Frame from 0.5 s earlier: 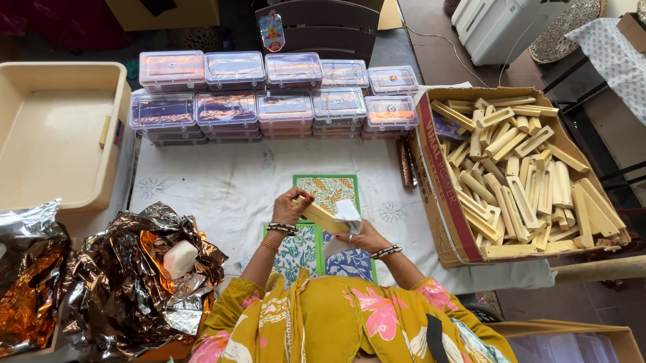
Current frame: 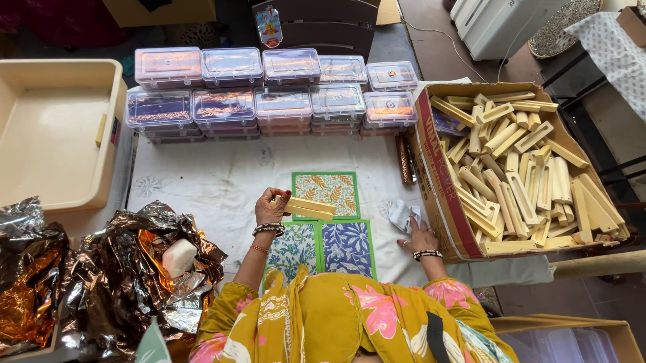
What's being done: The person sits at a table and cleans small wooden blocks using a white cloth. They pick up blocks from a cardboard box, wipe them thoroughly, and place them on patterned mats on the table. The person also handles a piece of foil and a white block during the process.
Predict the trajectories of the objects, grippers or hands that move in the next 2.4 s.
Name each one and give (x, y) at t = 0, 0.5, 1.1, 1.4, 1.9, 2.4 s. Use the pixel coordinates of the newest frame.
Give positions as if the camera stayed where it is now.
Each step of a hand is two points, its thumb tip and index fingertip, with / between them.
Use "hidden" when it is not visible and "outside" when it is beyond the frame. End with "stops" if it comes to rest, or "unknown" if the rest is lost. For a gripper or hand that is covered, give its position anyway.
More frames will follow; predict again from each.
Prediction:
pale wooden blocks (small stack): (310, 209) (325, 204) (332, 212) (331, 213) (343, 204) (348, 206)
left hand: (290, 189)/(285, 195) (303, 188)/(300, 190) (318, 202)/(311, 200) (321, 210)/(309, 197) (303, 245)/(304, 241) (292, 254)/(291, 251)
right hand: (398, 243)/(413, 216) (366, 207)/(373, 191) (344, 221)/(346, 205) (348, 223)/(350, 208) (359, 214)/(361, 202) (362, 219)/(363, 197)

